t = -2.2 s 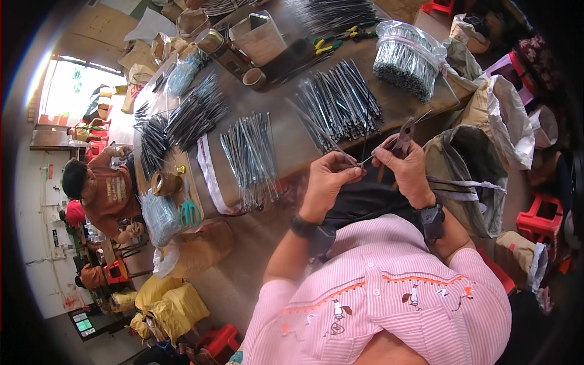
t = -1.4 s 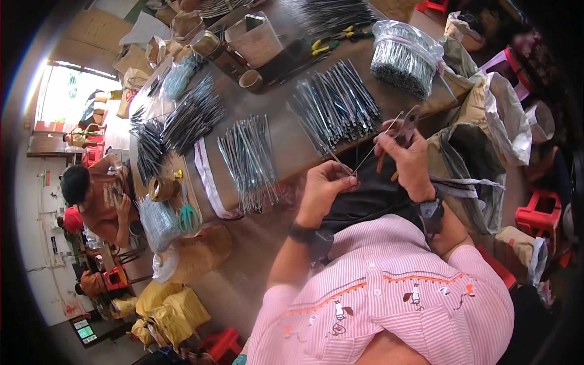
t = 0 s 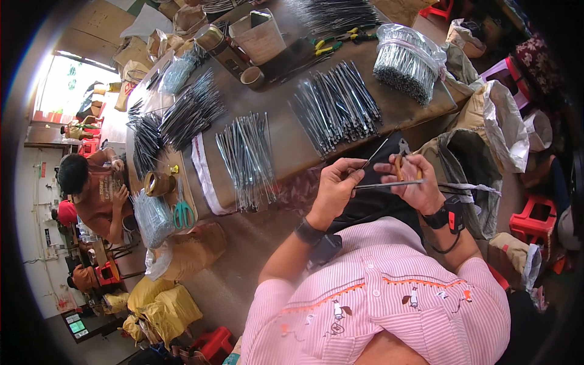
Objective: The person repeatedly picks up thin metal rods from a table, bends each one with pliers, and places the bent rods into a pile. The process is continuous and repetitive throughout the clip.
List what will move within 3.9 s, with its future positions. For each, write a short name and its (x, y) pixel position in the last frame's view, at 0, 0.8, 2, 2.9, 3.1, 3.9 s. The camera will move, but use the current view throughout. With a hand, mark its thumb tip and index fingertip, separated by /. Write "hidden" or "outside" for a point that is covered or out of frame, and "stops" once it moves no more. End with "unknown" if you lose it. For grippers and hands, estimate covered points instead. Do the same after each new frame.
brown-handled pliers: (401, 158) (390, 170) (372, 157) (385, 157) (408, 155) (430, 118)
flat metal rod: (388, 184) (402, 182) (325, 143) hidden hidden hidden
thin metal wire rod: (372, 155) (374, 154) (325, 143) hidden hidden hidden
left hand: (362, 173)/(365, 165) (364, 171)/(366, 161) (314, 164)/(312, 153) (312, 147)/(299, 137) (301, 149)/(289, 144) (296, 156)/(299, 145)
right hand: (406, 156)/(395, 161) (401, 184)/(397, 176) (379, 172)/(376, 162) (393, 180)/(381, 172) (408, 174)/(399, 169) (420, 114)/(418, 116)

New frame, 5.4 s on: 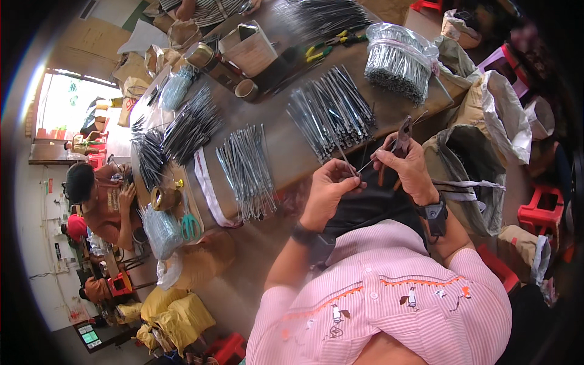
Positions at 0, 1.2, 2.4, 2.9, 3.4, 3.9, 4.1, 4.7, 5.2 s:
brown-handled pliers: (400, 146) (392, 144) (400, 162) (389, 176) (382, 171) (372, 158) (388, 153) (417, 141) (418, 124)
flat metal rod: (342, 153) (335, 156) (363, 164) (394, 195) (393, 176) (274, 147) (270, 151) hidden hidden
thin metal wire rod: (385, 149) (372, 152) (368, 154) (375, 154) (371, 153) (274, 147) (270, 151) hidden hidden
left hand: (357, 178)/(353, 171) (352, 177)/(350, 167) (359, 175)/(361, 169) (360, 176)/(364, 165) (357, 174)/(355, 163) (284, 176)/(280, 166) (283, 174)/(276, 168) (305, 145)/(303, 140) (295, 162)/(294, 156)
right hand: (380, 152)/(382, 147) (374, 151)/(376, 143) (400, 148)/(388, 153) (394, 197)/(382, 173) (394, 185)/(390, 176) (380, 177)/(370, 162) (393, 174)/(381, 160) (419, 148)/(407, 145) (419, 106)/(417, 106)

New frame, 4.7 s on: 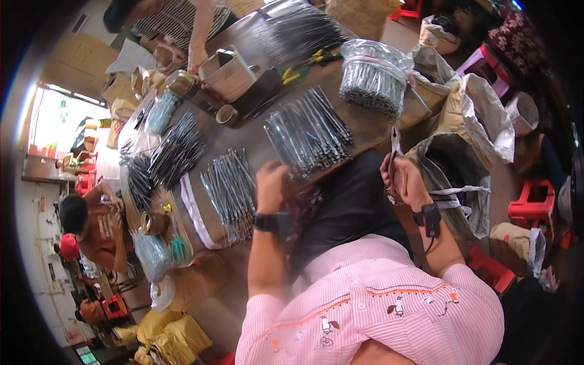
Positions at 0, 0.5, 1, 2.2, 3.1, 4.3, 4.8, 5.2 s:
brown-handled pliers: (394, 155) (397, 137) (391, 147) (379, 164) (367, 163) (372, 188) (368, 188) (376, 168)
flat metal rod: hidden (276, 165) (285, 173) (314, 183) (326, 181) (371, 212) (375, 206) (257, 171)
thin metal wire rod: hidden hidden (385, 137) (365, 165) (350, 178) (354, 169) (353, 174) (259, 169)
left hand: (285, 168)/(283, 162) (275, 185)/(275, 179) (282, 191)/(283, 183) (333, 199)/(330, 193) (344, 214)/(344, 196) (339, 195)/(343, 183) (341, 195)/(343, 184) (265, 192)/(261, 180)
right hand: (397, 162)/(385, 161) (397, 120)/(394, 120) (385, 138)/(382, 138) (356, 173)/(359, 166) (351, 171)/(350, 164) (377, 213)/(364, 194) (381, 202)/(375, 192) (380, 191)/(367, 177)

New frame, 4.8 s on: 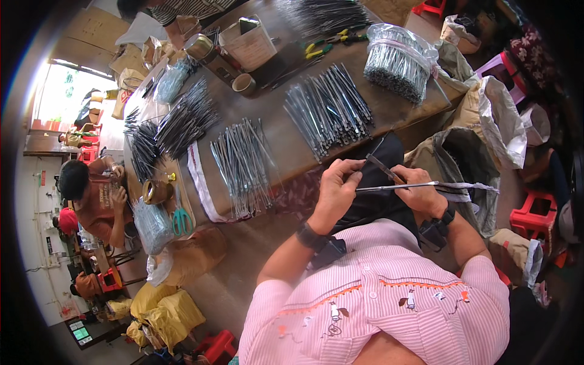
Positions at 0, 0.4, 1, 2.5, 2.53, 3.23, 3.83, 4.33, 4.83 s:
brown-handled pliers: (385, 170) (395, 151) (408, 155) (402, 147) (400, 147) (395, 145) (390, 138) (384, 141) (385, 153)
flat metal rod: (397, 186) (274, 140) stops
thin metal wire rod: (372, 153) (274, 140) hidden hidden hidden hidden hidden hidden hidden
flat metal rod: hidden hidden hidden (323, 147) (325, 149) (335, 158) (344, 162) (352, 165) (348, 155)
thin metal wire rod: hidden hidden hidden (389, 131) (387, 131) (380, 146) (367, 150) (367, 149) (351, 149)
left hand: (359, 173)/(362, 162) (279, 164)/(275, 152) (310, 160)/(298, 146) (330, 177)/(327, 168) (333, 180)/(331, 170) (351, 179)/(347, 172) (353, 184)/(351, 173) (355, 176)/(358, 172) (344, 168)/(345, 164)
right hand: (397, 185)/(392, 175) (398, 175)/(385, 159) (409, 175)/(399, 164) (390, 143)/(389, 143) (387, 146)/(386, 146) (372, 153)/(375, 150) (373, 142)/(370, 135) (366, 149)/(365, 144) (386, 133)/(371, 143)

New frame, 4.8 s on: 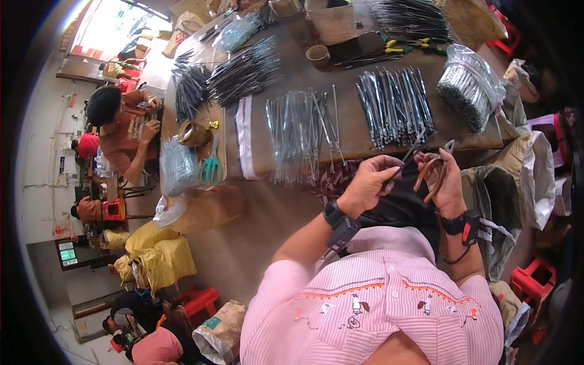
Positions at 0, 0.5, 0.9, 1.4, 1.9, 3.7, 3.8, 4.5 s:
brown-handled pliers: (437, 167) (426, 178) (424, 176) (421, 174) (425, 171) (474, 147) stops
flat metal rod: (406, 157) (430, 201) (432, 196) (433, 190) (407, 162) hidden hidden hidden
thin metal wire rod: (410, 152) (420, 152) (420, 151) (420, 151) (423, 150) hidden hidden hidden
left hand: (399, 168)/(400, 165) (396, 172)/(401, 163) (397, 172)/(404, 160) (401, 170)/(405, 161) (395, 172)/(393, 160) (354, 140)/(355, 136) (353, 141)/(354, 136) (347, 147)/(349, 142)
right hand: (443, 148)/(428, 153) (426, 208)/(417, 182) (433, 198)/(426, 177) (431, 192)/(427, 179) (432, 189)/(432, 178) (474, 134)/(471, 134) (474, 134)/(472, 134) (471, 129)/(470, 130)

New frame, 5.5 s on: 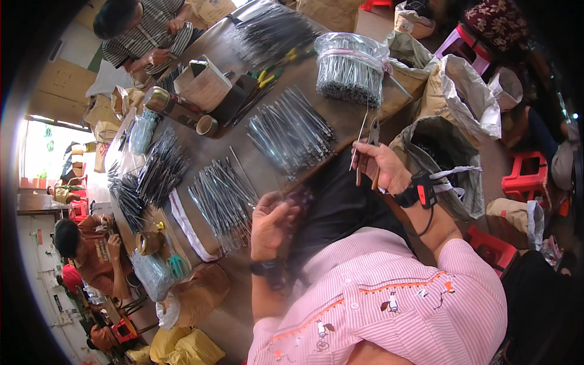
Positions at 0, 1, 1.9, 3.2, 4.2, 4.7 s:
brown-handled pliers: (371, 148) (358, 153) (347, 157) (346, 161) (350, 157) (355, 157)
flat metal rod: (281, 187) (301, 182) (287, 181) (306, 203) (302, 199) (316, 192)
thin metal wire rod: (360, 137) (343, 165) (336, 165) (334, 176) (335, 180) (339, 175)
left hand: (286, 205)/(283, 194) (321, 199)/(316, 194) (314, 197)/(309, 190) (326, 193)/(325, 191) (330, 198)/(329, 188) (335, 197)/(337, 191)
right hand: (360, 142)/(357, 145) (340, 166)/(342, 163) (328, 173)/(330, 169) (333, 175)/(332, 168) (339, 160)/(335, 155) (345, 158)/(340, 157)

